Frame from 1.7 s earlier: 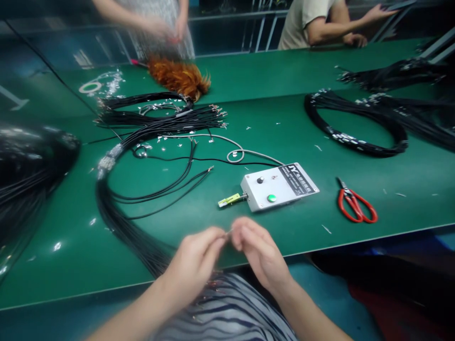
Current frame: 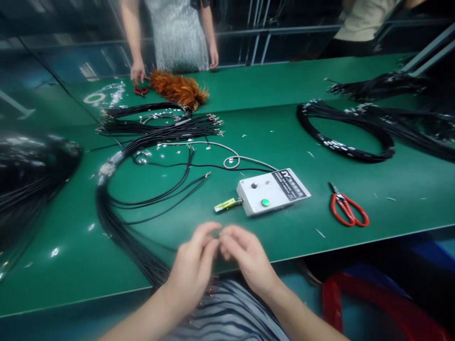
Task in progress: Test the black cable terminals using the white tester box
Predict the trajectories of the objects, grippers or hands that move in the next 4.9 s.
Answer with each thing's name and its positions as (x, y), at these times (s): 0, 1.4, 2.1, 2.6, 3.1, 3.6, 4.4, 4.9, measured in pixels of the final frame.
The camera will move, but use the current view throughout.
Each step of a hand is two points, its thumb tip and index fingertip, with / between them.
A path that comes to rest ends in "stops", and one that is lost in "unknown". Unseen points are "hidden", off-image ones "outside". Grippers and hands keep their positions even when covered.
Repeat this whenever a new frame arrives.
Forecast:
black cable with metal terminal: (218, 236) (213, 219) (209, 206) (212, 203) (213, 204) (202, 206) hidden hidden
left hand: (214, 241)/(222, 231) (211, 218)/(215, 225) (206, 204)/(208, 209) (209, 202)/(211, 208) (209, 202)/(211, 207) (201, 204)/(202, 209) (209, 259)/(210, 266) (200, 271)/(203, 270)
right hand: (222, 235)/(222, 245) (230, 213)/(229, 209) (229, 199)/(226, 199) (231, 198)/(226, 198) (264, 206)/(260, 196) (266, 215)/(265, 210) (253, 235)/(246, 228) (231, 256)/(224, 251)

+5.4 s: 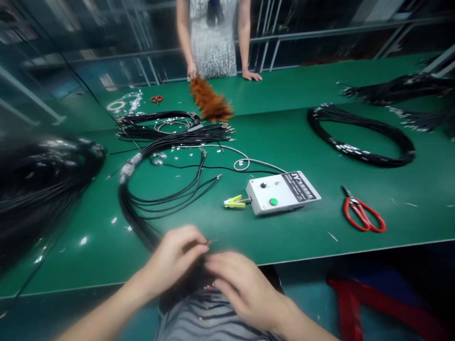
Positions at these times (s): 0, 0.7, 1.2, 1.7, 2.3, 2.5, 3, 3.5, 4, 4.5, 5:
black cable with metal terminal: (209, 244) (224, 225) (225, 224) (224, 220) (223, 220) (222, 220) (219, 218) (216, 219) (220, 223) (223, 224) (221, 209)
left hand: (207, 245)/(207, 251) (223, 227)/(225, 236) (223, 226)/(223, 235) (222, 225)/(221, 232) (222, 226)/(223, 234) (221, 223)/(221, 232) (219, 220)/(217, 227) (218, 221)/(220, 218) (219, 220)/(219, 223) (221, 222)/(223, 229) (220, 206)/(218, 211)
right hand: (219, 286)/(205, 273) (231, 226)/(231, 226) (232, 220)/(231, 225) (232, 218)/(230, 221) (227, 217)/(228, 227) (226, 216)/(225, 222) (224, 215)/(221, 215) (217, 216)/(217, 223) (226, 221)/(226, 228) (225, 226)/(228, 232) (238, 204)/(236, 199)

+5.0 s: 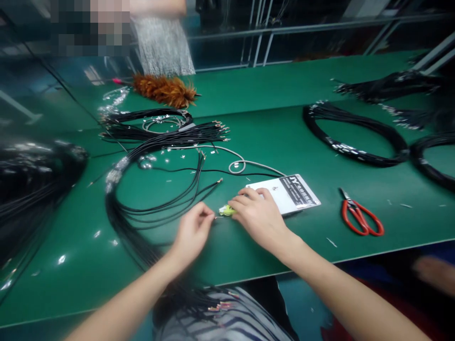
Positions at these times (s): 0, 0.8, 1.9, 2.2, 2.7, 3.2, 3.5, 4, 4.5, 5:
black cable with metal terminal: (215, 218) (218, 211) (212, 224) (210, 234) (187, 210) hidden hidden hidden hidden hidden
black cable with metal terminal: hidden hidden hidden hidden hidden hidden hidden (219, 260) (238, 243) (233, 239)
left hand: (214, 215)/(213, 220) (217, 209)/(216, 215) (211, 225)/(209, 220) (212, 238)/(207, 222) (184, 218)/(187, 220) (195, 265)/(199, 266) (177, 278)/(181, 288) (212, 256)/(215, 262) (232, 245)/(236, 255) (229, 242)/(233, 250)
right hand: (233, 210)/(232, 206) (235, 207)/(234, 209) (254, 237)/(251, 228) (212, 235)/(212, 233) (225, 238)/(224, 239) (236, 235)/(233, 235) (235, 236)/(233, 235) (248, 235)/(240, 236) (247, 237)/(240, 243) (239, 242)/(237, 238)

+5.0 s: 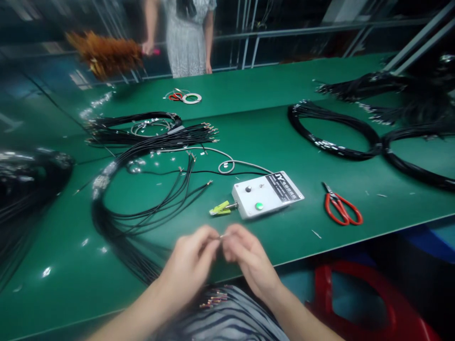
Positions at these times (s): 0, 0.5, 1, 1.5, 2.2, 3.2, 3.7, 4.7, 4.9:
black cable with metal terminal: (221, 237) (220, 239) (215, 237) (214, 238) (213, 241) (208, 215) (209, 212) (197, 215) (203, 218)
left hand: (218, 240)/(222, 248) (217, 242)/(220, 253) (211, 240)/(217, 236) (209, 241)/(216, 228) (211, 237)/(210, 243) (207, 213)/(203, 221) (209, 211)/(206, 219) (198, 214)/(195, 222) (201, 216)/(197, 224)
right hand: (227, 239)/(225, 236) (227, 235)/(226, 242) (222, 235)/(221, 244) (218, 238)/(217, 240) (218, 242)/(219, 249) (225, 204)/(223, 207) (226, 205)/(225, 209) (265, 222)/(262, 213) (256, 226)/(253, 218)

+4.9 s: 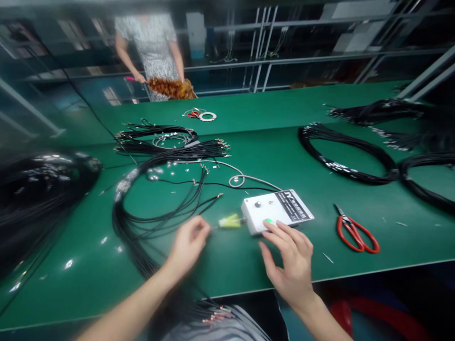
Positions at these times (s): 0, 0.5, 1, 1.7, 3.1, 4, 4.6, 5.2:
black cable with metal terminal: (212, 228) (217, 238) (216, 227) (217, 224) hidden hidden hidden hidden
black cable with metal terminal: hidden hidden hidden hidden hidden (238, 275) (229, 257) (224, 254)
left hand: (210, 227)/(206, 234) (217, 236)/(214, 244) (217, 224)/(212, 231) (218, 222)/(216, 228) (201, 246)/(199, 248) (232, 277)/(235, 285) (227, 260)/(229, 272) (223, 256)/(226, 263)
right hand: (264, 242)/(261, 233) (232, 233)/(231, 234) (234, 222)/(229, 217) (237, 223)/(232, 215) (259, 255)/(252, 248) (250, 250)/(241, 257) (237, 255)/(234, 255) (227, 252)/(228, 255)

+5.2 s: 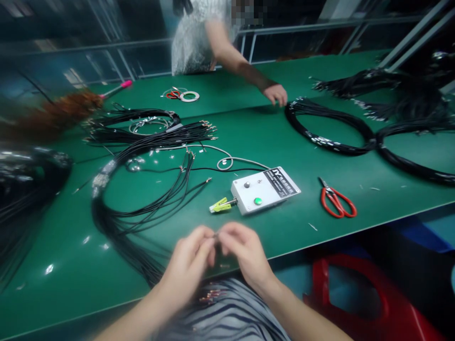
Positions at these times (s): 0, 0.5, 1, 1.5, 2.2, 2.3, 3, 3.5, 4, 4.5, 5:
black cable with metal terminal: (216, 236) (218, 237) (212, 235) (207, 215) (208, 208) (208, 208) (208, 209) (201, 215) (207, 221) (207, 215) (206, 213)
left hand: (214, 238)/(218, 244) (218, 235)/(217, 236) (211, 231)/(210, 239) (204, 213)/(204, 220) (207, 208)/(206, 214) (207, 208)/(206, 214) (209, 208)/(207, 213) (200, 212)/(197, 218) (206, 219)/(203, 225) (206, 213)/(203, 219) (205, 212)/(202, 218)
right hand: (218, 234)/(220, 237) (216, 237)/(219, 244) (218, 240)/(218, 234) (224, 205)/(221, 198) (224, 200)/(227, 206) (224, 200)/(226, 205) (270, 218)/(264, 214) (261, 217)/(256, 214) (215, 219)/(215, 219) (223, 207)/(219, 203) (224, 208)/(219, 200)

